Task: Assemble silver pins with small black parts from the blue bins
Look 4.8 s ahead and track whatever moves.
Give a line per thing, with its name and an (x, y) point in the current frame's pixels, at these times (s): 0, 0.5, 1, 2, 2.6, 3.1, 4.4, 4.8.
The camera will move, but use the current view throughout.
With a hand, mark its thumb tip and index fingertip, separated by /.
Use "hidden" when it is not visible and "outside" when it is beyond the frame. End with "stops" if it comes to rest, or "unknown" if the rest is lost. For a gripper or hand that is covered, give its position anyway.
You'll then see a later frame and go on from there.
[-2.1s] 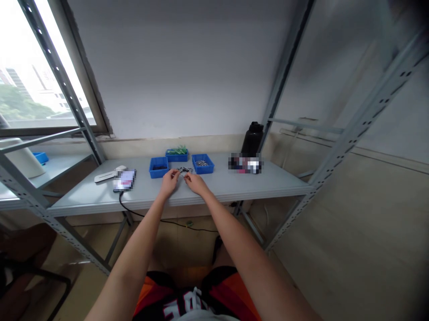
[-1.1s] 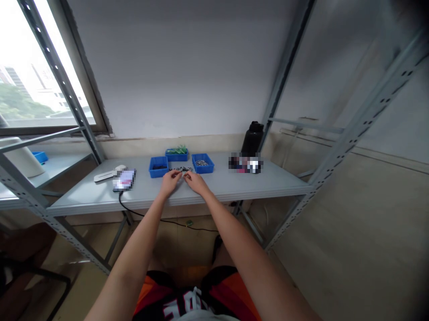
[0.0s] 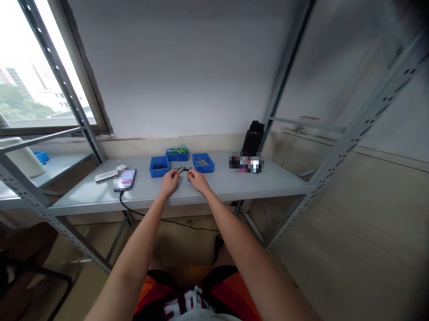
right hand: (188, 175)/(185, 175) (188, 173)/(186, 173) (189, 172)/(187, 172) (190, 171)/(188, 172) (188, 174)/(185, 174) (187, 175)/(185, 176) (191, 175)/(186, 175) (192, 171)/(194, 160)

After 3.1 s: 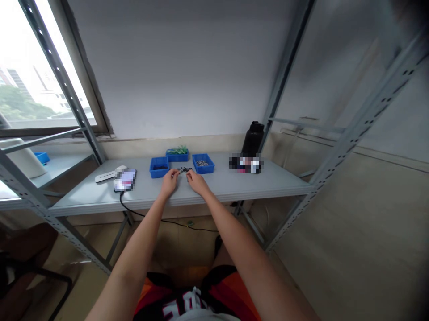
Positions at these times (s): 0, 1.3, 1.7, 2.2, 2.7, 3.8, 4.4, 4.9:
right hand: (187, 176)/(185, 177) (191, 176)/(186, 176) (192, 171)/(194, 160) (187, 179)/(184, 177) (188, 178)/(188, 178) (191, 176)/(190, 177) (192, 172)/(190, 174) (186, 176)/(185, 178)

